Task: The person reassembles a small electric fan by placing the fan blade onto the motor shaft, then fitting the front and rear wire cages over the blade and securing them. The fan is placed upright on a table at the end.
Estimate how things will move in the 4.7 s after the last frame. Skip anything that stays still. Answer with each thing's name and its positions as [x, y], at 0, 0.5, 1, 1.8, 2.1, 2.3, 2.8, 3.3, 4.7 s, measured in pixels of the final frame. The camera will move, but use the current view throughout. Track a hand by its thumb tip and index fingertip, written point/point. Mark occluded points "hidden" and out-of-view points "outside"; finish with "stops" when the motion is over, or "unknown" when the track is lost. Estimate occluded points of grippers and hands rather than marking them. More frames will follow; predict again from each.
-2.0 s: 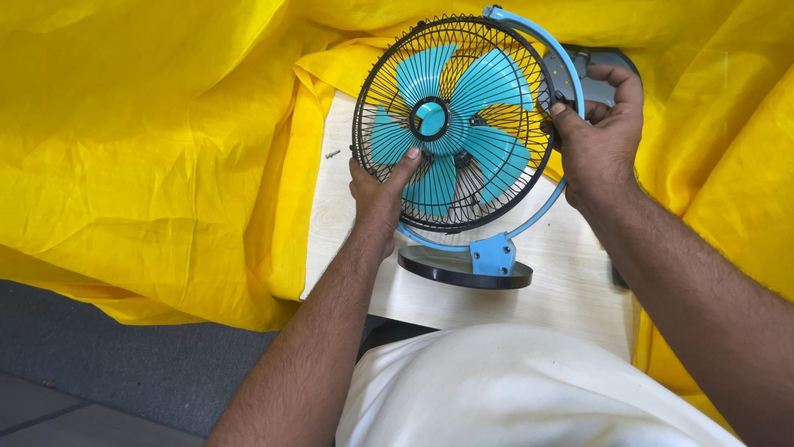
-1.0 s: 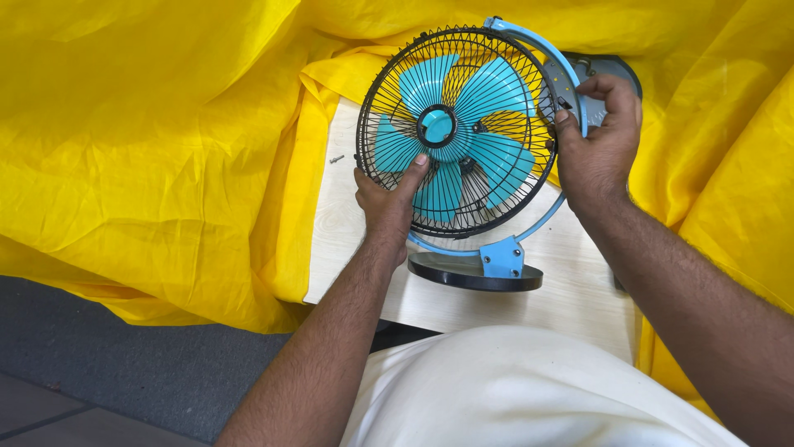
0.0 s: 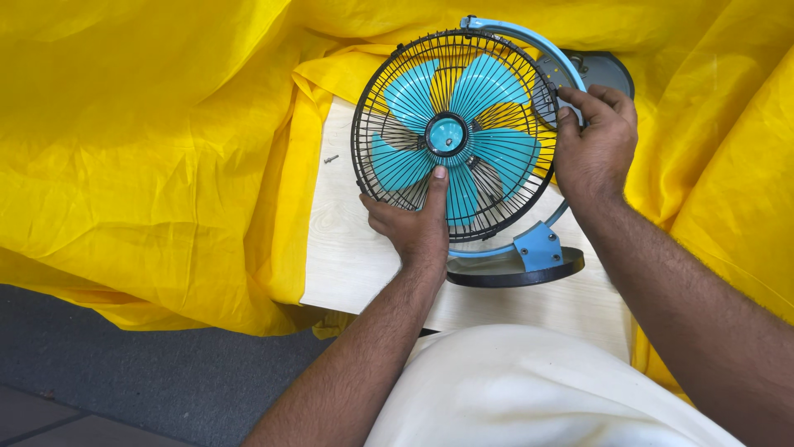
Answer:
small blue table fan with black wire cage: [459, 144] [454, 139] [453, 139] [450, 137] [446, 119] [446, 114] [449, 101] [445, 97] [445, 91]
left hand: [443, 172]/[364, 200] [436, 170]/[365, 204] [437, 166]/[364, 199] [419, 173]/[360, 187] [413, 134]/[355, 176] [407, 119]/[359, 165] [413, 89]/[367, 144] [412, 83]/[369, 134] [313, 106]/[344, 126]
right hand: [565, 112]/[564, 94] [560, 128]/[596, 66] [542, 122]/[587, 70] [537, 124]/[577, 70] [532, 163]/[538, 107] [531, 162]/[529, 115] [519, 135]/[547, 83] [507, 131]/[539, 64] [522, 106]/[554, 56]

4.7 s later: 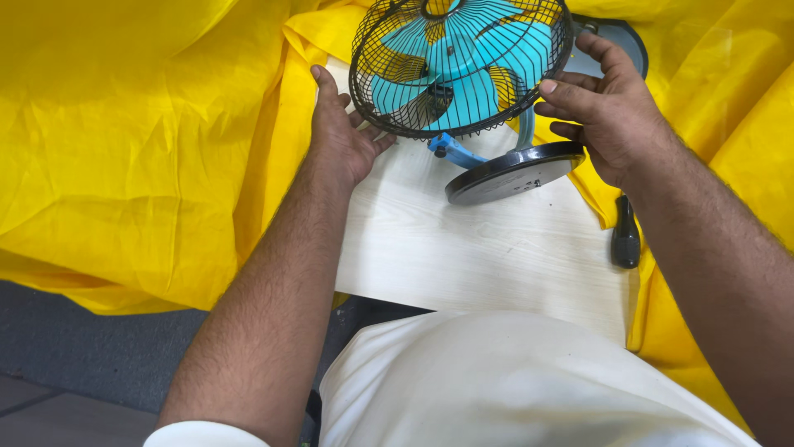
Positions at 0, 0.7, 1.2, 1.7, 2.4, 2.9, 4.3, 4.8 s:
small blue table fan with black wire cage: [460, 68] [465, 69] [479, 64] [472, 27] [582, 82] [587, 132] [538, 173] [534, 172]
left hand: [315, 71]/[344, 99] [343, 26]/[394, 51] [392, 32]/[415, 50] [381, 37]/[375, 5] [490, 111]/[471, 34] [482, 180]/[486, 90] [534, 50]/[557, 35] [574, 55]/[589, 38]
right hand: [545, 90]/[579, 41] [571, 83]/[595, 80] [587, 44]/[555, 82] [610, 25]/[588, 12] [717, 149]/[682, 116] [668, 241]/[655, 185] [631, 232]/[670, 158] [637, 229]/[671, 148]

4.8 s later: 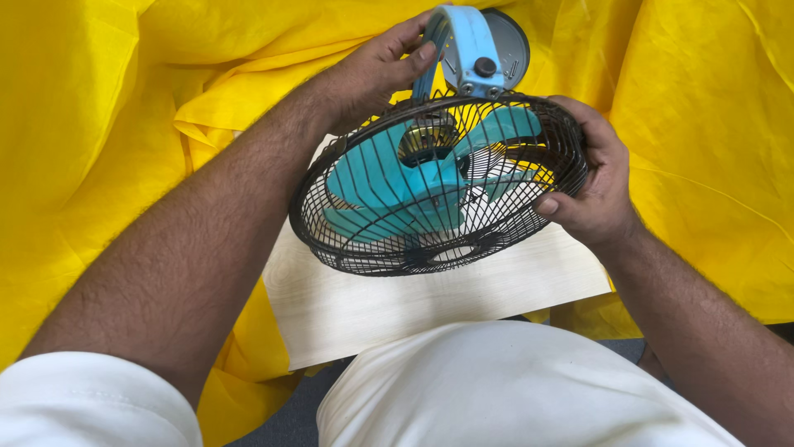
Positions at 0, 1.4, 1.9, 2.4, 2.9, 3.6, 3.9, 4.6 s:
small blue table fan with black wire cage: [439, 174] [365, 108] [363, 40] [350, 27] [345, 21] [342, 16] [344, 20] [340, 1]
left hand: [430, 52]/[439, 28] [355, 232]/[219, 171] [345, 122]/[234, 85] [330, 107]/[223, 63] [326, 109]/[217, 65] [324, 105]/[210, 63] [327, 107]/[205, 67] [329, 94]/[224, 99]
right hand: [543, 203]/[546, 110] [455, 171]/[492, 51] [438, 93]/[481, 13] [425, 80]/[475, 3] [420, 80]/[466, 4] [418, 71]/[461, 2] [415, 74]/[457, 8] [417, 62]/[455, 39]

